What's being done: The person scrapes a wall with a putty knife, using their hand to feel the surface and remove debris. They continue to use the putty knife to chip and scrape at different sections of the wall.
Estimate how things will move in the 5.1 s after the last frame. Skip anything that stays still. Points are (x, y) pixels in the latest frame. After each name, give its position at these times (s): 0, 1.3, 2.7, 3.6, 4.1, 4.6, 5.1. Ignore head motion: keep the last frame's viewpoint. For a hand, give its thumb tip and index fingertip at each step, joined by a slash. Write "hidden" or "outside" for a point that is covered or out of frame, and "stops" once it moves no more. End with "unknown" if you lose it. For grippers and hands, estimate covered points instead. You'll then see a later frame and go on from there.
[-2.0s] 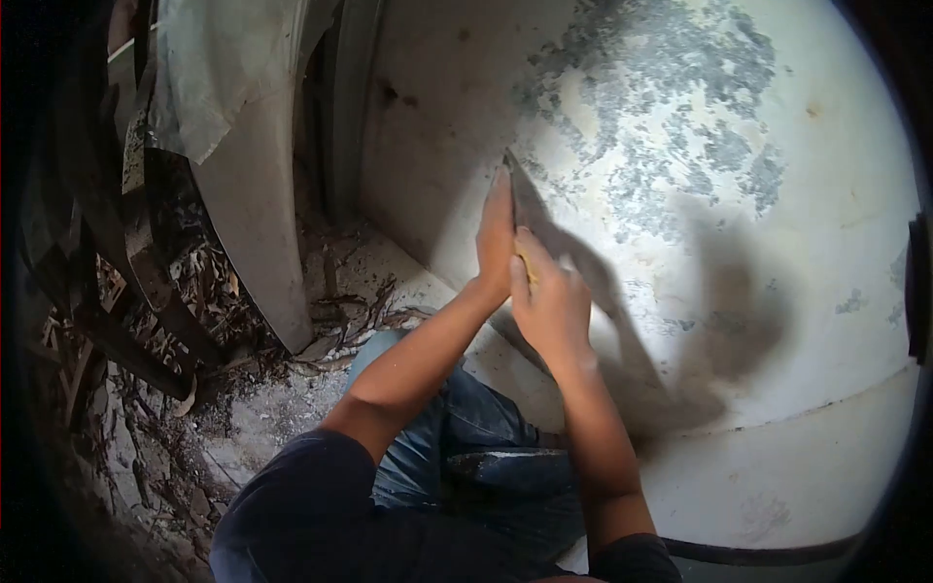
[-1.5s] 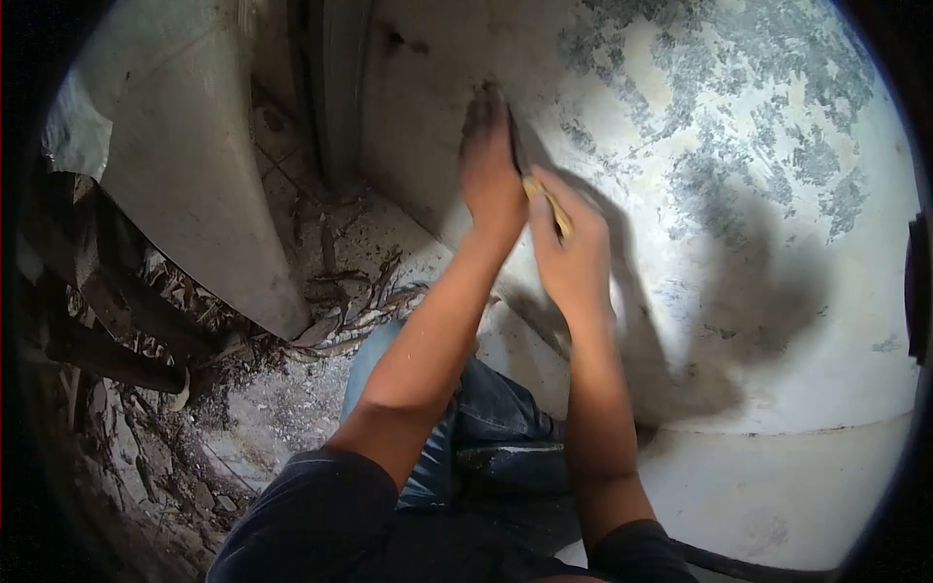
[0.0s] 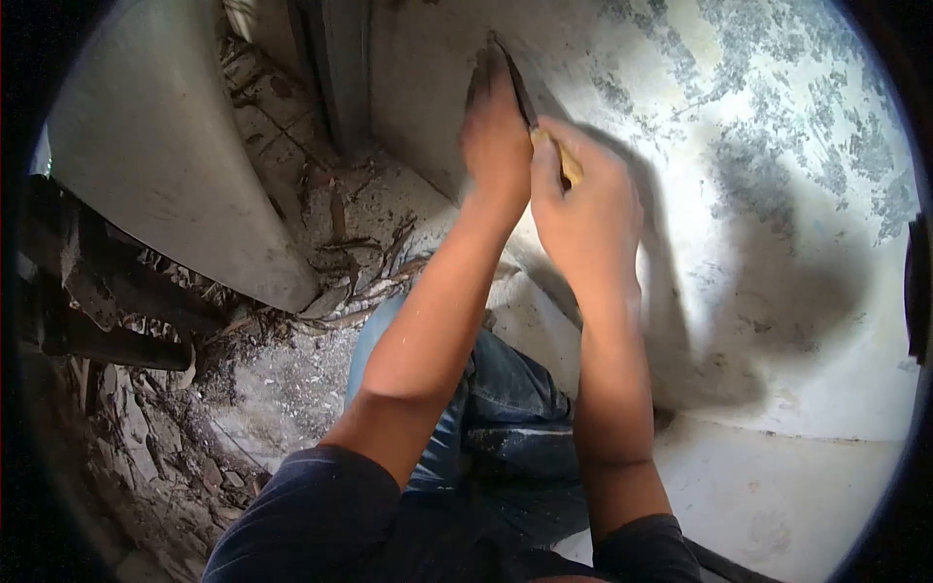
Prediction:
putty knife with yellow handle: (528, 112) (551, 113) (576, 113) (599, 124) (610, 151) (588, 145) (575, 103)
left hand: (521, 109)/(496, 57) (544, 112)/(518, 50) (568, 104)/(540, 41) (585, 110)/(568, 44) (589, 105)/(570, 42) (581, 122)/(560, 57) (567, 86)/(537, 18)
right hand: (544, 150)/(549, 133) (570, 160)/(571, 130) (593, 163)/(598, 128) (619, 187)/(621, 152) (618, 196)/(621, 163) (599, 206)/(610, 161) (603, 179)/(604, 138)

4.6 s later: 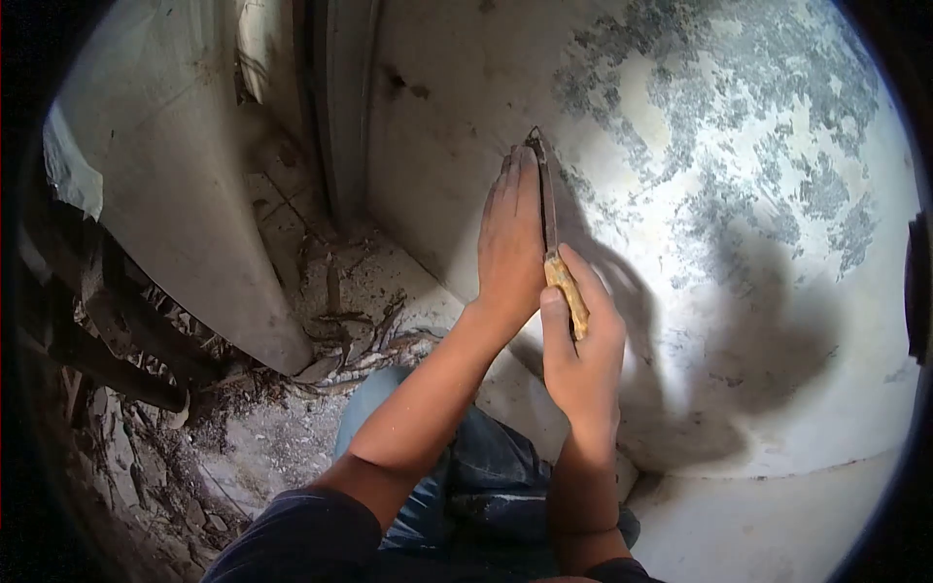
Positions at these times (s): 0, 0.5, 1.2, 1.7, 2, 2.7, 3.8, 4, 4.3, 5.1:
putty knife with yellow handle: (550, 236) (538, 199) (547, 220) (540, 198) (538, 196) (542, 188) (547, 193) (527, 166) (536, 162) (531, 181)
left hand: (547, 213)/(527, 155) (534, 181)/(508, 119) (533, 192)/(516, 133) (528, 175)/(513, 120) (532, 182)/(507, 120) (528, 176)/(506, 116) (525, 162)/(509, 97) (521, 158)/(503, 92) (524, 156)/(498, 91) (521, 177)/(493, 111)
right hand: (555, 292)/(568, 250) (558, 268)/(561, 230) (559, 280)/(561, 243) (556, 251)/(557, 218) (553, 251)/(554, 221) (557, 241)/(559, 210) (558, 234)/(561, 199) (546, 220)/(547, 187) (557, 214)/(558, 183) (543, 216)/(542, 188)

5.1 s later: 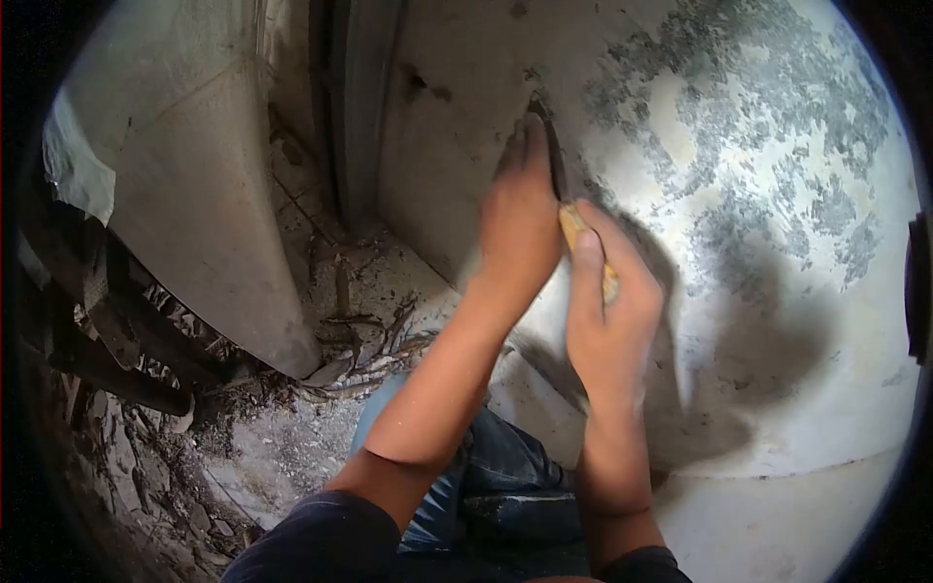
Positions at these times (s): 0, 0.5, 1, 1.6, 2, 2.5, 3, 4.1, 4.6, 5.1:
putty knife with yellow handle: (563, 191) (589, 250) (613, 255) (676, 217) (633, 200) (632, 217) (604, 220) (563, 230) (576, 231) (562, 214)
left hand: (548, 185)/(522, 117) (589, 226)/(560, 163) (600, 242)/(576, 172) (609, 243)/(591, 167) (612, 246)/(582, 174) (631, 257)/(613, 223) (600, 241)/(654, 251) (557, 198)/(545, 142) (558, 192)/(541, 136) (549, 184)/(533, 127)
right hand: (581, 228)/(578, 200) (603, 309)/(608, 277) (631, 311)/(638, 281) (766, 268)/(728, 296) (685, 184)/(669, 240) (603, 209)/(611, 230) (547, 192)/(582, 221) (571, 309)/(583, 266) (596, 282)/(593, 247) (585, 274)/(578, 242)

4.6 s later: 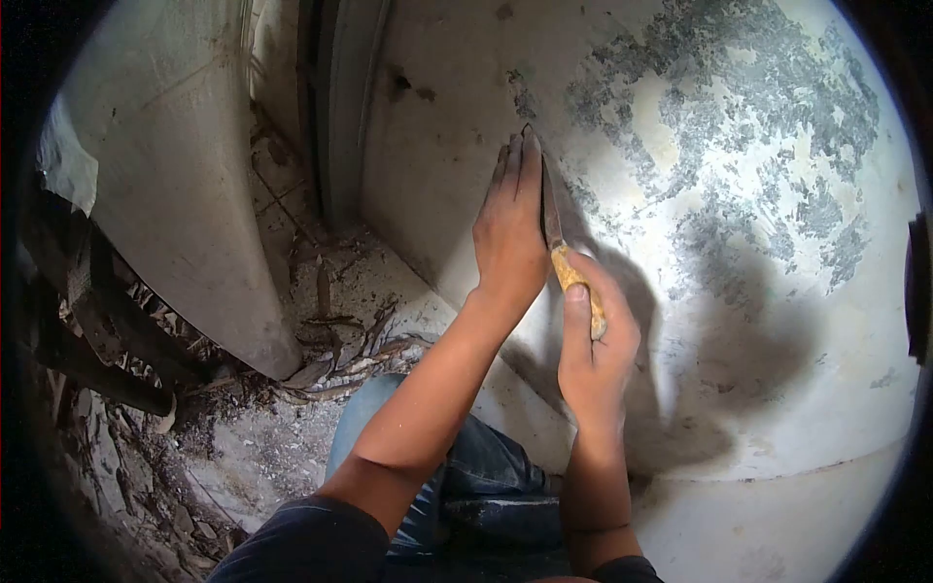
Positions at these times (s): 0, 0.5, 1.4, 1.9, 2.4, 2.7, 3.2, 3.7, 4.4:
putty knife with yellow handle: (555, 233) (542, 216) (543, 219) (552, 237) (552, 233) (555, 231) (530, 234) (605, 260) (639, 228)
left hand: (539, 194)/(523, 138) (530, 186)/(515, 129) (526, 196)/(517, 138) (537, 210)/(526, 151) (539, 207)/(522, 146) (542, 207)/(526, 148) (525, 218)/(503, 155) (600, 252)/(573, 182) (620, 245)/(574, 166)
right hand: (575, 284)/(573, 250) (563, 276)/(558, 245) (563, 269)/(554, 240) (567, 284)/(564, 253) (571, 285)/(561, 256) (576, 286)/(568, 257) (536, 290)/(541, 255) (627, 307)/(631, 271) (666, 199)/(631, 254)

